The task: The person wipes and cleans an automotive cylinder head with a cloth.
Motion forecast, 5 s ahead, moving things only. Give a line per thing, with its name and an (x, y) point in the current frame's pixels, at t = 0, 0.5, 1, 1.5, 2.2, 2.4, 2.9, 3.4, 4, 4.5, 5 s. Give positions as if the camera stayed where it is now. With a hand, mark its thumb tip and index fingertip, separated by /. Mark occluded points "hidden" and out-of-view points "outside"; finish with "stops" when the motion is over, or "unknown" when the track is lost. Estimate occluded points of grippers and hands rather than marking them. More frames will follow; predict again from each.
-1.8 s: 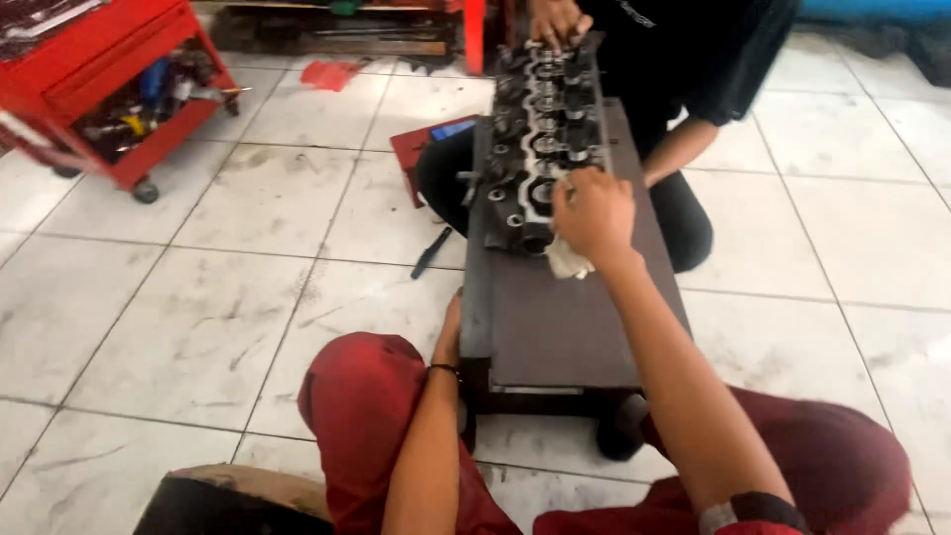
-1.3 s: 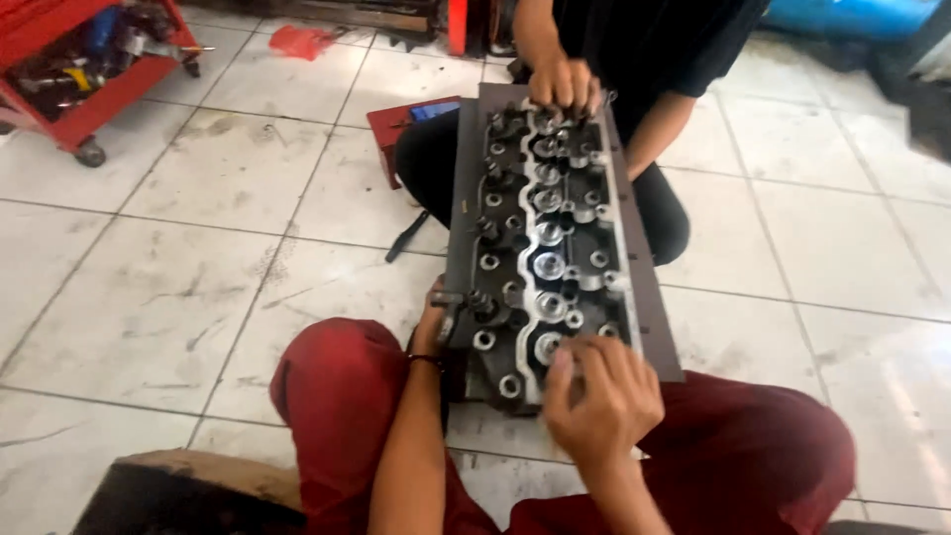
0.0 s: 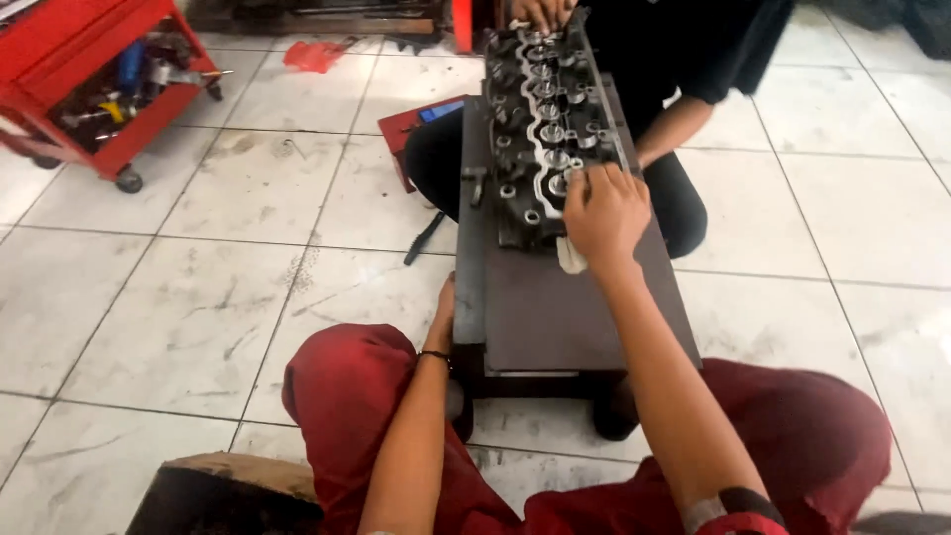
engine cylinder head: (553, 126) (569, 276) (541, 127) (551, 266) (532, 195) (547, 278) (535, 142) (573, 277) (571, 176) (563, 225) (535, 205)
small off-white cloth: (571, 250) (609, 407) (591, 249) (587, 445) (558, 382) (605, 420) (575, 270) (612, 449) (602, 339) (581, 391) (564, 380)
left hand: (469, 279)/(472, 279) (474, 274)/(479, 273) (453, 268)/(471, 270) (456, 268)/(476, 269) (466, 274)/(476, 274) (466, 274)/(484, 280) (451, 283)/(468, 284) (469, 284)/(475, 282) (457, 281)/(474, 285) (463, 278)/(483, 280) (461, 272)/(477, 273)
right hand: (582, 174)/(590, 188) (614, 396)/(611, 378) (589, 168)/(596, 186) (601, 379)/(599, 371) (560, 302)/(569, 279) (596, 401)/(602, 379) (569, 192)/(575, 196) (640, 395)/(625, 385) (598, 255)/(607, 247) (601, 306)/(606, 300) (558, 300)/(571, 285)

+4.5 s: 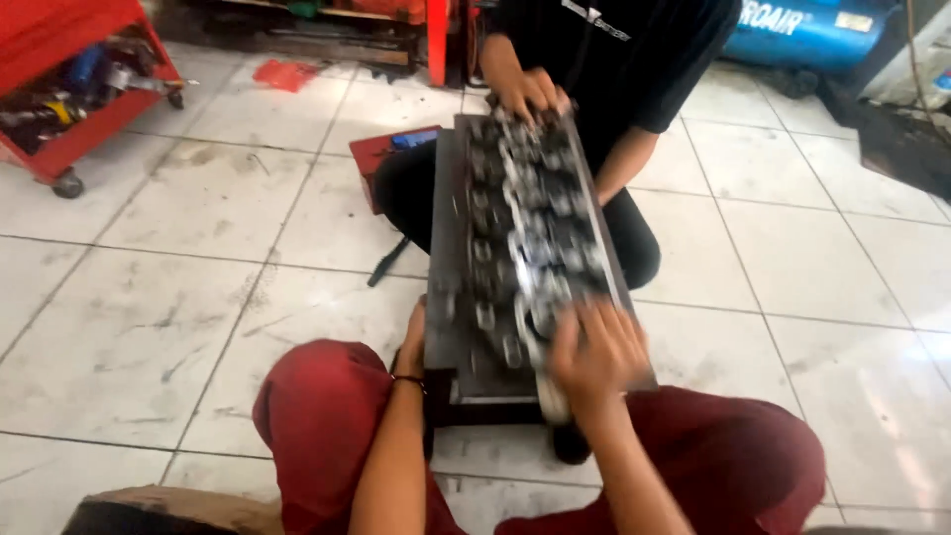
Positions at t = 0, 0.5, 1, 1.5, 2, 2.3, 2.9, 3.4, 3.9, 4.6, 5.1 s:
engine cylinder head: (538, 230) (512, 211) (511, 208) (512, 219) (517, 173) (521, 156) (536, 231) (520, 171) (527, 228) (531, 228) (527, 175)
small off-white cloth: (553, 392) (536, 383) (540, 365) (551, 397) (545, 316) (553, 291) (567, 405) (546, 295) (573, 341) (559, 322) (559, 312)
right hand: (573, 309)/(577, 303) (531, 303)/(544, 289) (568, 287)/(568, 284) (548, 312)/(557, 301) (567, 230)/(566, 246) (547, 214)/(556, 220) (586, 318)/(588, 331) (523, 292)/(553, 238) (603, 369)/(558, 327) (550, 334)/(563, 332) (557, 223)/(557, 237)

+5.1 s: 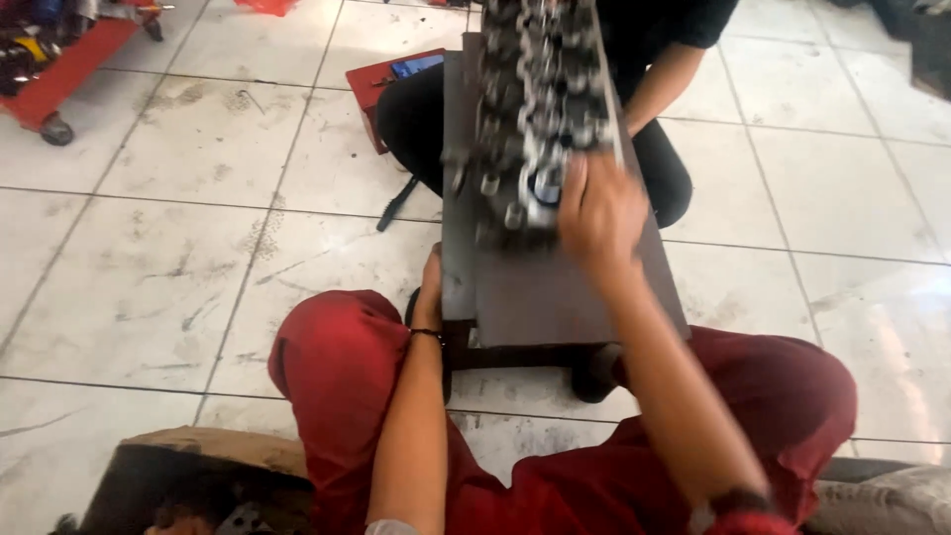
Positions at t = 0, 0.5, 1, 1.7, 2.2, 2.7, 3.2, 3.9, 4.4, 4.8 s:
engine cylinder head: (544, 104) (541, 168) (539, 83) (572, 201) (550, 100) (561, 200) (547, 82) (544, 100) (566, 200) (550, 133)
small off-white cloth: (578, 260) (579, 248) (581, 134) (622, 322) (646, 167) (635, 327) (572, 165) (607, 194) (626, 343) hidden
right hand: (577, 160)/(576, 177) (572, 269)/(580, 272) (583, 136)/(587, 157) (641, 331)/(621, 315) (696, 137)/(664, 152) (651, 308)/(657, 331) (556, 153)/(585, 160) (592, 169)/(597, 178) (609, 318)/(614, 308) (612, 216)/(610, 222)

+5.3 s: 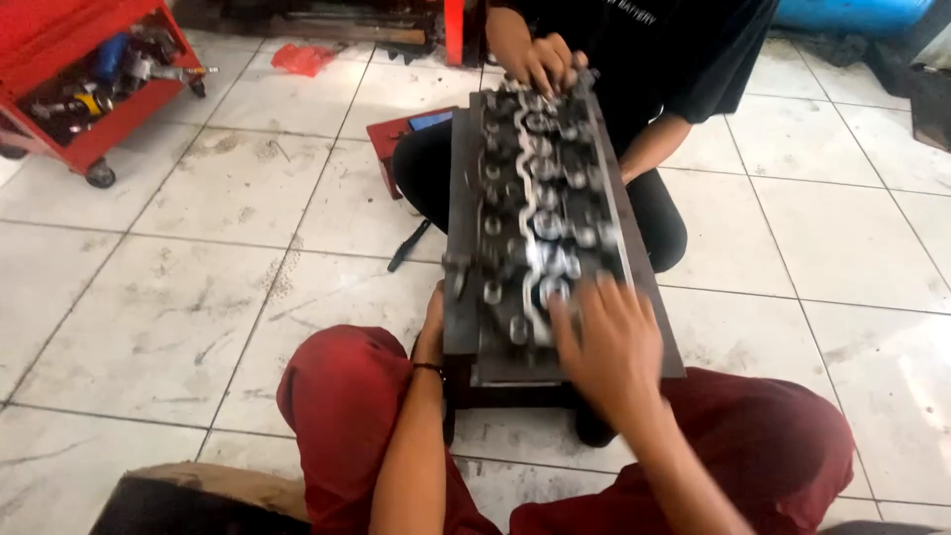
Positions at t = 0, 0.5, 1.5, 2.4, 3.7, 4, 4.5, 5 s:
engine cylinder head: (544, 211) (545, 169) (550, 173) (550, 197) (531, 160) (542, 283) (540, 140) (548, 290)
small off-white cloth: hidden hidden hidden (619, 305) (577, 233) (608, 429) (593, 204) (616, 445)
right hand: (555, 301)/(578, 304) (591, 242)/(597, 254) (596, 234)/(599, 243) (615, 279)/(609, 280) (560, 216)/(569, 222) (589, 386)/(593, 383) (583, 181)/(591, 200) (588, 404)/(593, 402)

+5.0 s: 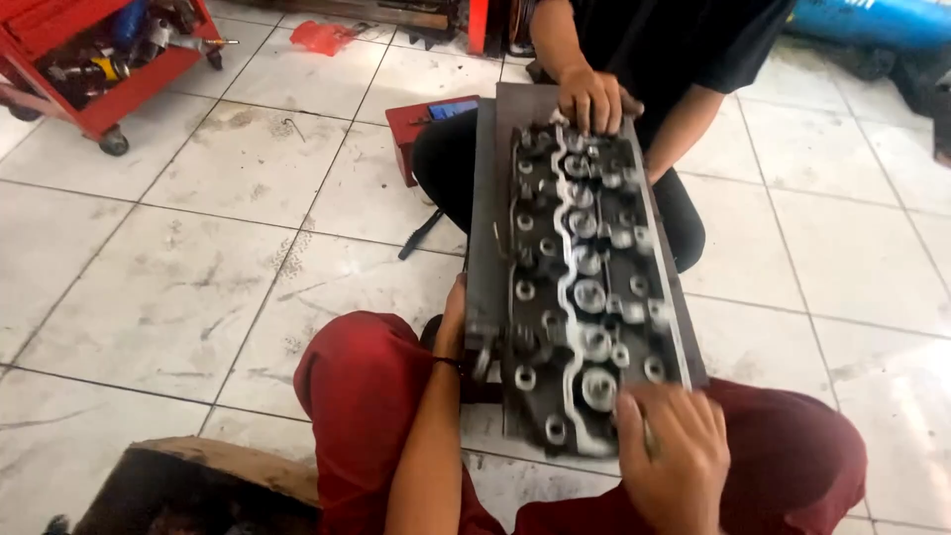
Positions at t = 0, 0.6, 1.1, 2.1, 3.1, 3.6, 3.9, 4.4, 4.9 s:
engine cylinder head: (585, 279) (581, 131) (593, 291) (586, 283) (590, 279) (579, 138) (585, 166) (600, 252) (583, 131)
small off-white cloth: (649, 437) (618, 199) (676, 428) (651, 439) (666, 432) (620, 206) (618, 260) (638, 388) (596, 203)
right hand: (622, 395)/(626, 394) (610, 184)/(619, 194) (653, 391)/(650, 407) (629, 405)/(632, 401) (634, 397)/(637, 392) (649, 179)/(633, 189) (600, 275)/(621, 239) (591, 418)/(631, 350) (564, 232)/(600, 194)

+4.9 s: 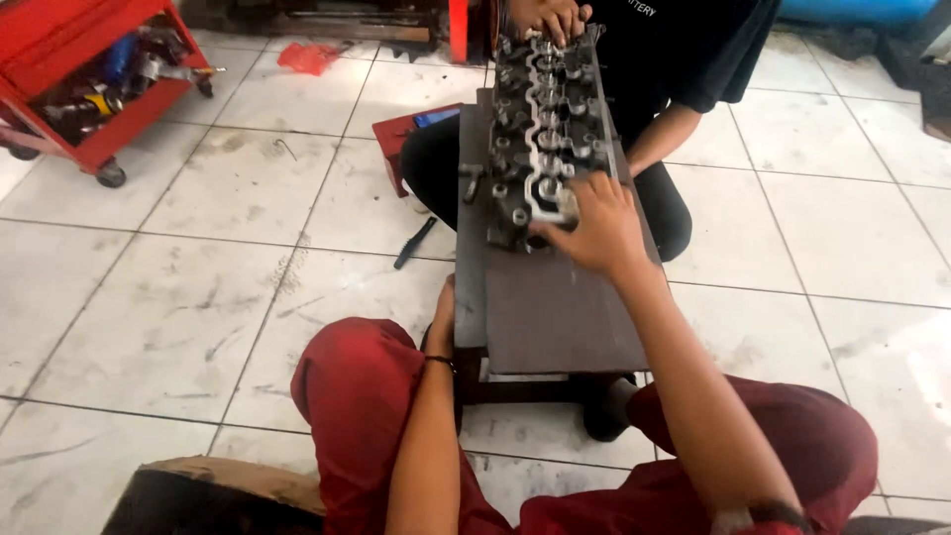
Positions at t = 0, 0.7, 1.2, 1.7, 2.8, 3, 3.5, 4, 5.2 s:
engine cylinder head: (550, 131) (552, 182) (541, 173) (552, 215) (558, 237) (543, 180) (535, 160) (559, 245) (550, 143)
small off-white cloth: (568, 199) (592, 277) (576, 263) (602, 324) (605, 346) (576, 263) (565, 239) (596, 371) (588, 209)
left hand: (456, 273)/(479, 279) (466, 273)/(480, 275) (456, 272)/(475, 274) (455, 271)/(478, 274) (455, 275)/(475, 278) (453, 275)/(470, 280) (444, 279)/(464, 283) (443, 277)/(455, 282) (487, 169)/(479, 190)
right hand: (539, 230)/(571, 190) (560, 304)/(590, 246) (537, 292)/(586, 239) (556, 357)/(600, 290) (562, 387)/(611, 312) (542, 300)/(584, 239) (537, 235)/(567, 224) (570, 365)/(589, 345) (572, 201)/(585, 208)

